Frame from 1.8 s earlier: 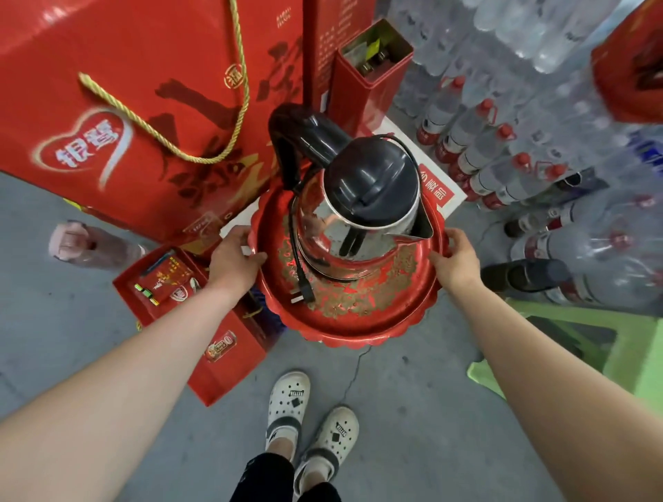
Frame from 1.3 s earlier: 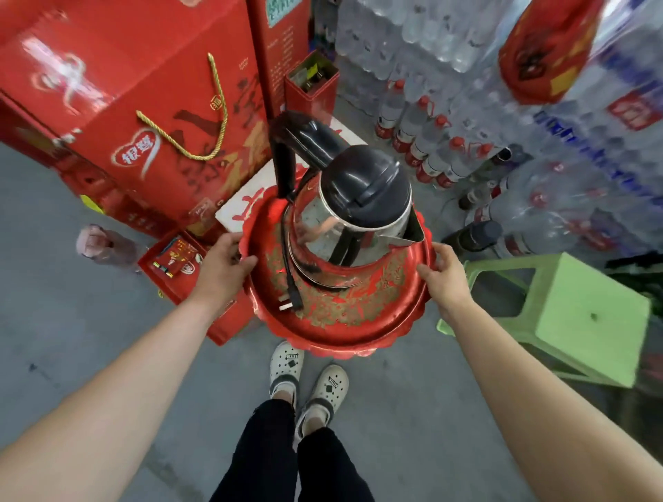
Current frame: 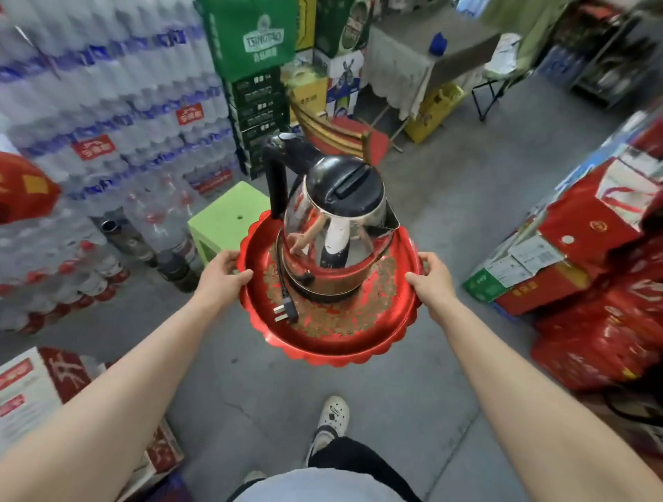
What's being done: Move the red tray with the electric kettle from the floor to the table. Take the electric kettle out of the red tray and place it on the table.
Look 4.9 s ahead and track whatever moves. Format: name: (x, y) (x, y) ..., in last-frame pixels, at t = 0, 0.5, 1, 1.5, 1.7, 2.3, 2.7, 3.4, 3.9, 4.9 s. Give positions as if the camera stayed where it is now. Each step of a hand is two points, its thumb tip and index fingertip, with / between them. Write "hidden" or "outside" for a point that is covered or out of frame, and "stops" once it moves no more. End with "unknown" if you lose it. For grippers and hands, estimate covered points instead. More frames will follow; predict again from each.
red round tray: (329, 285) (431, 193) (479, 123) (517, 79) (522, 64) (538, 25) (525, 8) (474, 5) (452, 14) (454, 10)
steel electric kettle: (335, 220) (447, 139) (501, 77) (534, 40) (539, 28) outside outside outside outside outside
left hand: (250, 274)/(243, 255) (369, 173)/(367, 161) (434, 98)/(430, 90) (478, 64)/(473, 60) (484, 52)/(481, 49) (509, 12)/(503, 10) (498, 3)/(492, 2) (456, 12)/(451, 9) (438, 25)/(431, 25) outside
right hand: (410, 277)/(411, 259) (495, 202)/(500, 188) (535, 138)/(540, 129) (562, 87)/(565, 84) (564, 72)/(566, 67) (570, 31)/(572, 27) (549, 9)/(548, 6) (485, 0)/outside (461, 6)/(458, 5) outside

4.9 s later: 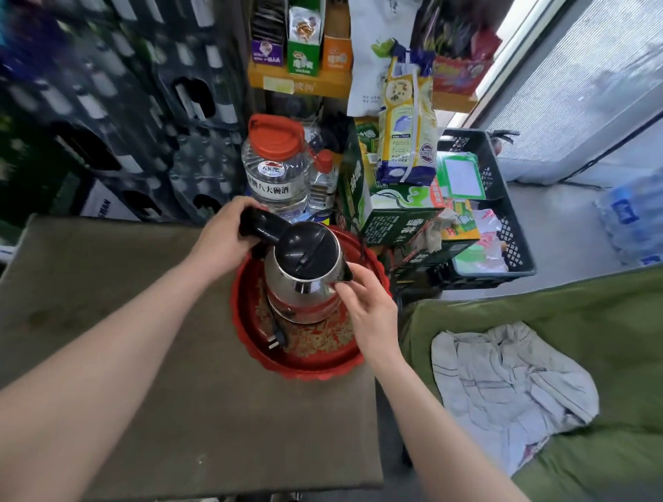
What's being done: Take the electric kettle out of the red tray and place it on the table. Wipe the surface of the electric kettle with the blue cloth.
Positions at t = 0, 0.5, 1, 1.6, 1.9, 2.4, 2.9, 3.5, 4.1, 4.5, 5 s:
steel electric kettle: (305, 269) (285, 279) (94, 329) outside outside stops
blue cloth: (25, 436) (25, 436) (25, 436) (25, 436) (48, 425) (19, 474) outside outside outside outside outside
left hand: (256, 240)/(263, 209) (239, 275)/(230, 241) (113, 317)/(89, 282) (26, 375)/(18, 336) (36, 443)/(15, 410) outside/(14, 445) outside outside outside outside outside
right hand: (338, 285)/(344, 264) (356, 248)/(343, 227) (255, 262)/(238, 238) (181, 332)/(151, 315) (185, 374)/(201, 337) (26, 477)/(27, 456) outside outside outside outside outside

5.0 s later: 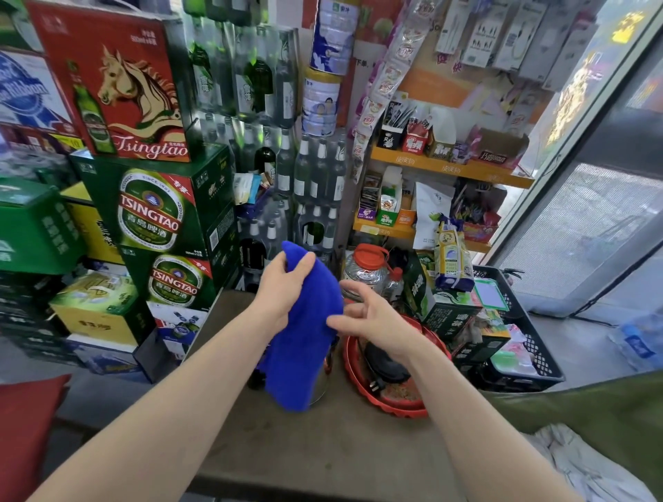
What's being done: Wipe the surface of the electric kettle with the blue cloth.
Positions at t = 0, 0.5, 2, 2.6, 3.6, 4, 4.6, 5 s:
steel electric kettle: (319, 381) (319, 381) (335, 289) (358, 145) (331, 123) (319, 109) (313, 152) (349, 166)
blue cloth: (302, 326) (337, 334) (341, 262) (368, 78) (332, 137) (327, 126) (339, 98) (390, 117)
left hand: (312, 253)/(312, 258) (330, 322)/(320, 317) (310, 256)/(293, 272) (318, 61)/(292, 96) (271, 54)/(258, 91) (230, 62)/(240, 94) (244, 82)/(237, 113) (280, 96)/(271, 129)
right hand: (327, 314)/(336, 283) (335, 310)/(335, 302) (326, 283)/(333, 270) (362, 93)/(369, 64) (323, 178)/(311, 144) (305, 174)/(294, 144) (347, 106)/(348, 74) (400, 105)/(400, 84)

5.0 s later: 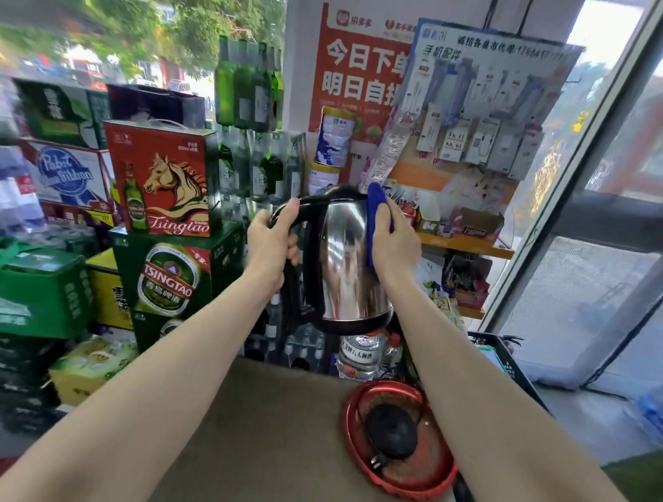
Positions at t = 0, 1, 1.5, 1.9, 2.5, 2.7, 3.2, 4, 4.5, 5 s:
steel electric kettle: (346, 261) (353, 307) (410, 318) (420, 310) (411, 288) (404, 288) (396, 290) (401, 328) (410, 297) (371, 312)
blue cloth: (376, 217) (389, 285) (425, 291) (410, 291) (464, 301) (420, 259) (424, 299) (431, 252) (430, 261) (449, 281)
left hand: (296, 200)/(287, 221) (329, 231)/(312, 251) (381, 236)/(364, 259) (386, 235)/(381, 252) (358, 221)/(367, 242) (364, 214)/(363, 235) (362, 212)/(354, 234) (383, 231)/(375, 249) (374, 215)/(371, 235) (393, 232)/(385, 235)
right hand: (384, 205)/(385, 189) (379, 292)/(409, 264) (409, 302)/(429, 269) (387, 308)/(397, 282) (478, 283)/(493, 275) (396, 262)/(423, 234) (411, 294)/(449, 270) (422, 260)/(442, 235) (408, 269)/(434, 239) (446, 283)/(472, 272)

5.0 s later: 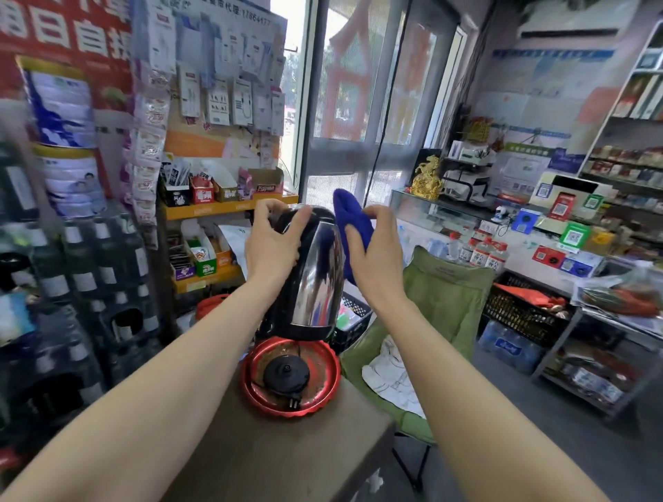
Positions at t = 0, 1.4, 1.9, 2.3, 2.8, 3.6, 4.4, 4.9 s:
steel electric kettle: (312, 274) (333, 311) (325, 278) (317, 249) (316, 242) (308, 254) (321, 267) (330, 269)
blue cloth: (351, 226) (270, 276) (299, 273) (293, 239) (291, 240) (282, 244) (311, 256) (322, 266)
left hand: (307, 203)/(290, 208) (268, 238)/(260, 267) (331, 281)/(300, 241) (331, 252)/(305, 209) (327, 265)/(317, 214) (320, 249)/(305, 207) (332, 213)/(294, 198) (358, 245)/(331, 202)
right hand: (353, 228)/(362, 214) (325, 263)/(334, 274) (342, 227)/(349, 252) (324, 212)/(332, 228) (339, 195)/(340, 213) (330, 206)/(331, 233) (365, 213)/(368, 216) (360, 215)/(370, 223)

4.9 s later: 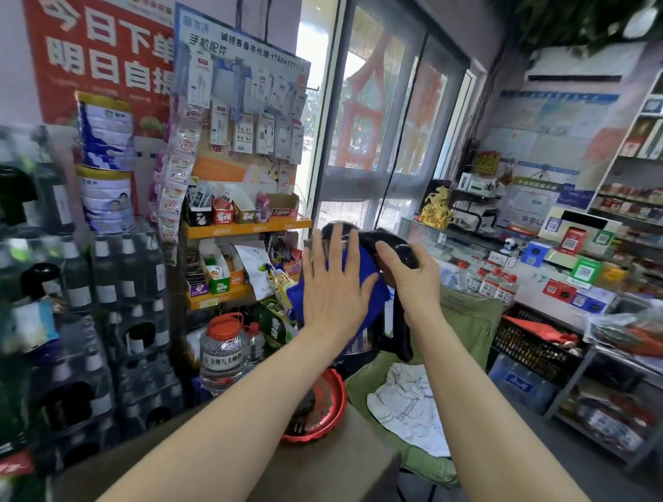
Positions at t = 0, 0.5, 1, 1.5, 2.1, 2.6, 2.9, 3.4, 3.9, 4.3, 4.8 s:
steel electric kettle: (347, 293) (338, 279) (330, 272) (330, 266) (332, 282) (337, 267) (346, 278) (352, 264) (357, 237) (357, 247) (368, 252)
blue cloth: (340, 290) (327, 254) (315, 294) (326, 256) (328, 246) (334, 260) (348, 234) (331, 270) (337, 236) (352, 228) (313, 265)
left hand: (374, 272)/(350, 231) (366, 264)/(357, 232) (345, 316)/(346, 272) (365, 283)/(367, 242) (362, 239)/(350, 200) (375, 279)/(368, 234) (366, 217)/(353, 190) (367, 286)/(349, 243) (382, 244)/(357, 200) (392, 247)/(382, 201) (315, 215)/(323, 249)
right hand: (377, 244)/(386, 252) (392, 240)/(392, 243) (387, 238)/(389, 245) (392, 235)/(388, 239) (392, 234)/(388, 235) (404, 232)/(402, 236) (406, 230)/(404, 232) (418, 232)/(415, 237) (432, 213)/(426, 217) (430, 219)/(425, 225) (444, 221)/(434, 226)

